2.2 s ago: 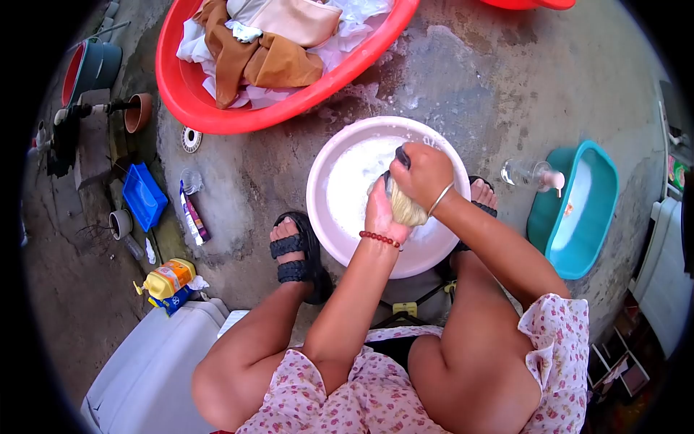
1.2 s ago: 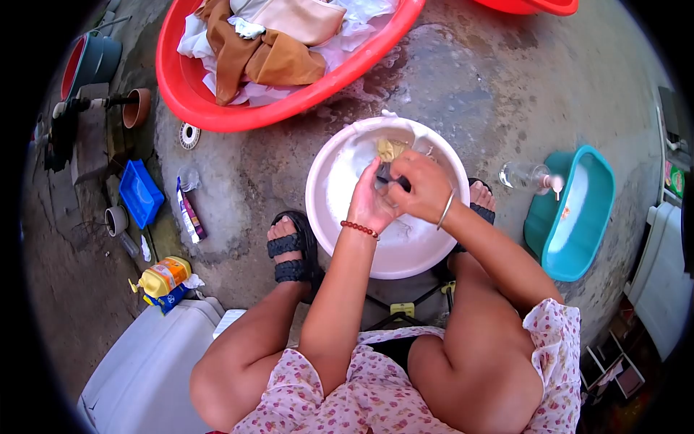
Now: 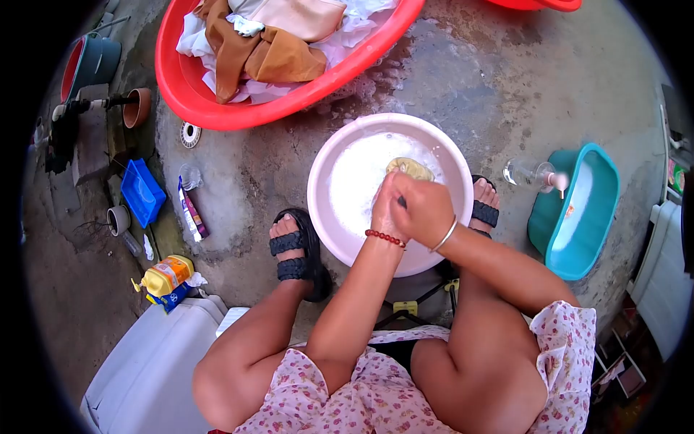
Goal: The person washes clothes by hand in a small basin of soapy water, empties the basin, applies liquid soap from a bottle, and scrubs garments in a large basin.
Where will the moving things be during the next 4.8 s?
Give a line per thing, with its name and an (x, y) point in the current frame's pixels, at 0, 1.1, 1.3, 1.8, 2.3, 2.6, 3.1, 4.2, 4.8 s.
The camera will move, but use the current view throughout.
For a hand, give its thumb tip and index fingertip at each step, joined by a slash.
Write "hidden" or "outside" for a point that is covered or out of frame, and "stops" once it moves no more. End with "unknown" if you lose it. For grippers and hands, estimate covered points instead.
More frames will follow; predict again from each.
beige garment with dark gray trim: (407, 176) (384, 180) (405, 192) (404, 174) (377, 174) (383, 189) (394, 183) (364, 176) (279, 171)
small round pink basin: (390, 195) (390, 195) (390, 195) (390, 195) (390, 195) (390, 195) (390, 195) (391, 194) (402, 146)
left hand: (392, 173)/(411, 168) (376, 165)/(393, 168) (389, 168)/(406, 165) (388, 172)/(413, 171) (372, 175)/(355, 152) (361, 180)/(372, 184) (372, 172)/(397, 160) (338, 171)/(367, 156) (264, 163)/(272, 149)
right hand: (394, 200)/(397, 194) (375, 233)/(375, 227) (397, 154)/(406, 162) (390, 204)/(402, 211) (394, 223)/(395, 183) (418, 199)/(404, 188) (391, 218)/(387, 190) (456, 169)/(465, 157) (446, 161)/(456, 161)

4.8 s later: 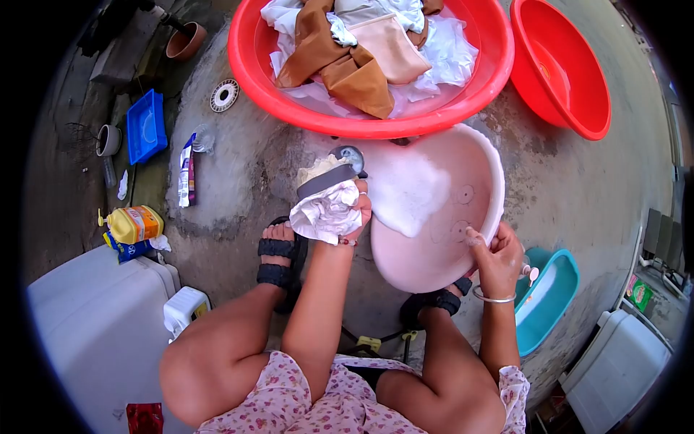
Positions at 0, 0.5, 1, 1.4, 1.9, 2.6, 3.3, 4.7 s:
beige garment with dark gray trim: (329, 184) (351, 194) (416, 221) (421, 256) (418, 268) (438, 280) (444, 276) (378, 235)
small round pink basin: (434, 208) (471, 205) (435, 220) (388, 238) stops
teal rectangular basin: (544, 298) (544, 298) (544, 298) (544, 298) (532, 301) (503, 312) (503, 312) (550, 264)
small pale pink cloth: (531, 298) (531, 298) (531, 298) (531, 298) (531, 298) (531, 298) (496, 326) (601, 259)
left hand: (317, 170)/(332, 162) (341, 181)/(356, 178) (390, 201)/(389, 194) (380, 253)/(378, 242) (372, 261)/(376, 256) (371, 261)/(378, 256) (388, 259)/(381, 247) (386, 263)/(393, 241)
right hand: (471, 234)/(477, 236) (462, 236)/(477, 245) (482, 247)/(483, 239) (503, 265)/(507, 259) (489, 309)/(504, 315) (498, 296)/(512, 297) (503, 327)/(506, 321) (595, 258)/(611, 243)

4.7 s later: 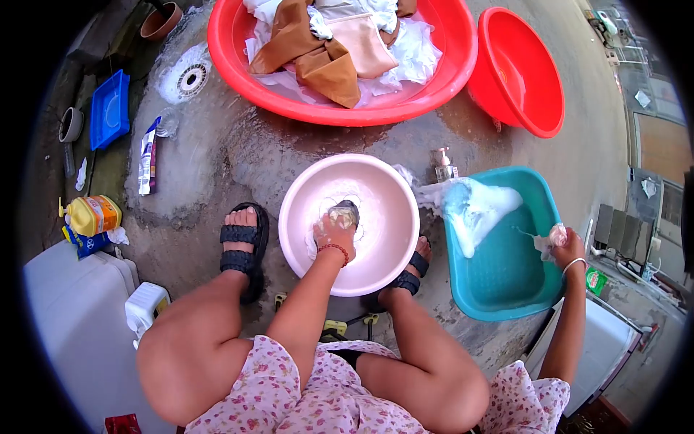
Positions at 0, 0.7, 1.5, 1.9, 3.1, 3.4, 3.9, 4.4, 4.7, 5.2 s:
beige garment with dark gray trim: (343, 217) (344, 218) (343, 217) (346, 218) (454, 266) stops
small round pink basin: (349, 224) (349, 224) (349, 224) (349, 224) (353, 215) (401, 187) (447, 196) (409, 184) (440, 195) (447, 264)
teal rectangular basin: (504, 243) (481, 205) (514, 238) (520, 239) (560, 250) stops
clear pump soap bottle: (444, 169) (444, 169) (444, 169) (444, 169) (445, 196) (483, 218) (413, 218) (387, 189) (356, 168) (372, 183)
small pale pink cloth: (553, 238) (519, 153) (531, 270) (526, 250) (492, 236) (492, 236) (492, 236) (492, 236) (492, 236) hidden
left hand: (348, 247)/(352, 226) (347, 247)/(351, 225) (351, 252)/(352, 225) (350, 252)/(351, 224) (299, 204)/(292, 199) (353, 207)/(344, 192) (427, 229)/(419, 199) (402, 190)/(388, 161) (368, 159)/(349, 133) (389, 185)/(374, 158)
right hand: (548, 238)/(562, 225) (523, 150)/(522, 151) (530, 264)/(537, 269) (523, 253)/(531, 254) (429, 215)/(435, 210) (460, 234)/(478, 226) (398, 255)/(416, 221) (440, 225)/(439, 229) (447, 249)/(444, 251) (448, 307)/(447, 307)

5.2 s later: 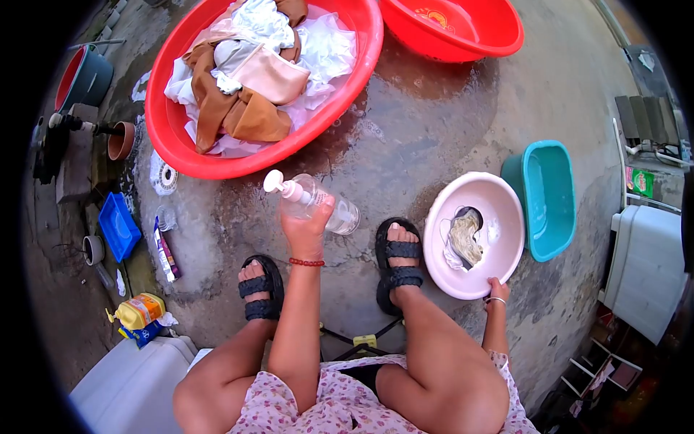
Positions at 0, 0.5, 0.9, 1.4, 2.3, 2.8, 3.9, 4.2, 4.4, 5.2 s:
clear pump soap bottle: (318, 204) (391, 217) (390, 185) (430, 187) (451, 168) (455, 173) (455, 165) stops
large red basin: (264, 76) (264, 76) (264, 76) (262, 75) (265, 144) (273, 150) stops
red basin with gold print: (450, 22) (450, 22) (450, 22) (450, 22) (450, 22) (450, 22) (450, 22) (438, 14) (441, 29) (425, 29)
left hand: (331, 200)/(307, 180) (389, 234)/(377, 195) (286, 164)/(295, 161) (266, 176)/(258, 158) (291, 284)/(269, 266) (347, 195)/(351, 188) (280, 161)/(277, 145) (271, 178)/(272, 167) (264, 194)/(266, 185) (277, 225)/(275, 188)
right hand: (490, 280)/(490, 280) (402, 214)/(408, 192) (403, 194)/(411, 190) (447, 175)/(452, 179) (455, 155)/(464, 153) (462, 153)/(473, 158) (439, 54)/(445, 29) (445, 65)/(450, 54) (455, 97)/(459, 84) (280, 167)/(258, 138)

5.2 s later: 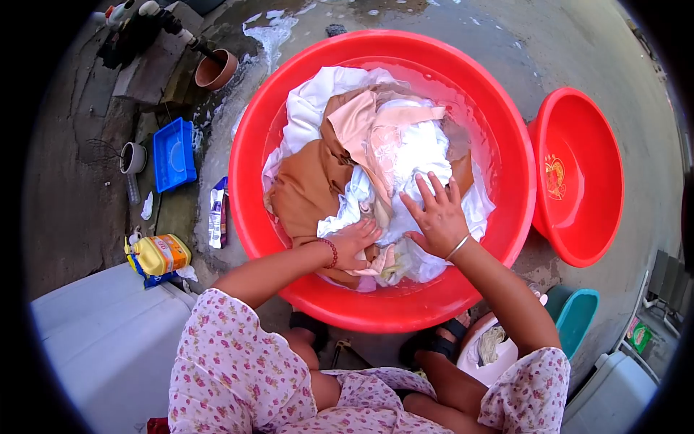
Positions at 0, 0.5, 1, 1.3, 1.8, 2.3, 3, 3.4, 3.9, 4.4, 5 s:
peach pink bra: (371, 136) (371, 136) (371, 136) (416, 200) (474, 199) (533, 210) (491, 246) (431, 231) (405, 232) (436, 239) (414, 232)
brown garment: (311, 187) (311, 187) (311, 187) (311, 187) (311, 187) (311, 187) (368, 184) (365, 163) (348, 130) (368, 157) (368, 157)
bluish white garment: (420, 157) (420, 170) (351, 216) (355, 268) (355, 268) (355, 268) (348, 215) (334, 204) stops
left hand: (365, 264)/(379, 229) (345, 222)/(363, 212) (368, 260)/(365, 244) (385, 244)/(383, 228) (463, 226)/(477, 198) (442, 266)/(447, 254) (291, 168)/(301, 157) (404, 229)/(417, 201) (346, 176)/(341, 164) (433, 278)/(429, 227) (415, 235)/(418, 232)
right hand: (411, 233)/(406, 195) (405, 226)/(405, 186) (394, 268)/(408, 250) (422, 298)/(433, 269) (490, 232)/(490, 207) (591, 249)/(601, 217) (545, 238)/(533, 212) (434, 240)/(452, 200) (446, 225)/(445, 204) (455, 249)/(454, 244) (539, 238)/(535, 229)

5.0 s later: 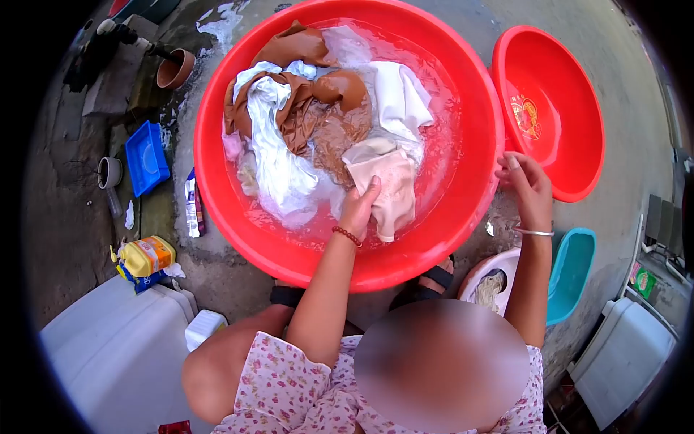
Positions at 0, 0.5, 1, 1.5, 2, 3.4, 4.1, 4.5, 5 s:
peach pink bra: (383, 182) (382, 169) (376, 186) (347, 185) (383, 174) (385, 186) (378, 180) (379, 184) (382, 186)
left hand: (378, 180)/(383, 178) (371, 168)/(391, 155) (335, 210)/(347, 197) (302, 195)/(320, 166) (379, 195)/(413, 197) (392, 198)/(412, 193) (370, 191)/(402, 188) (374, 202)/(394, 188) (397, 201)/(401, 189)
right hand: (511, 159)/(506, 154) (420, 191)/(414, 170) (436, 184)/(438, 180) (426, 178)/(434, 172) (400, 230)/(392, 223) (533, 235)/(524, 240) (376, 250)/(384, 211) (374, 246)/(378, 207) (410, 201)/(401, 187)

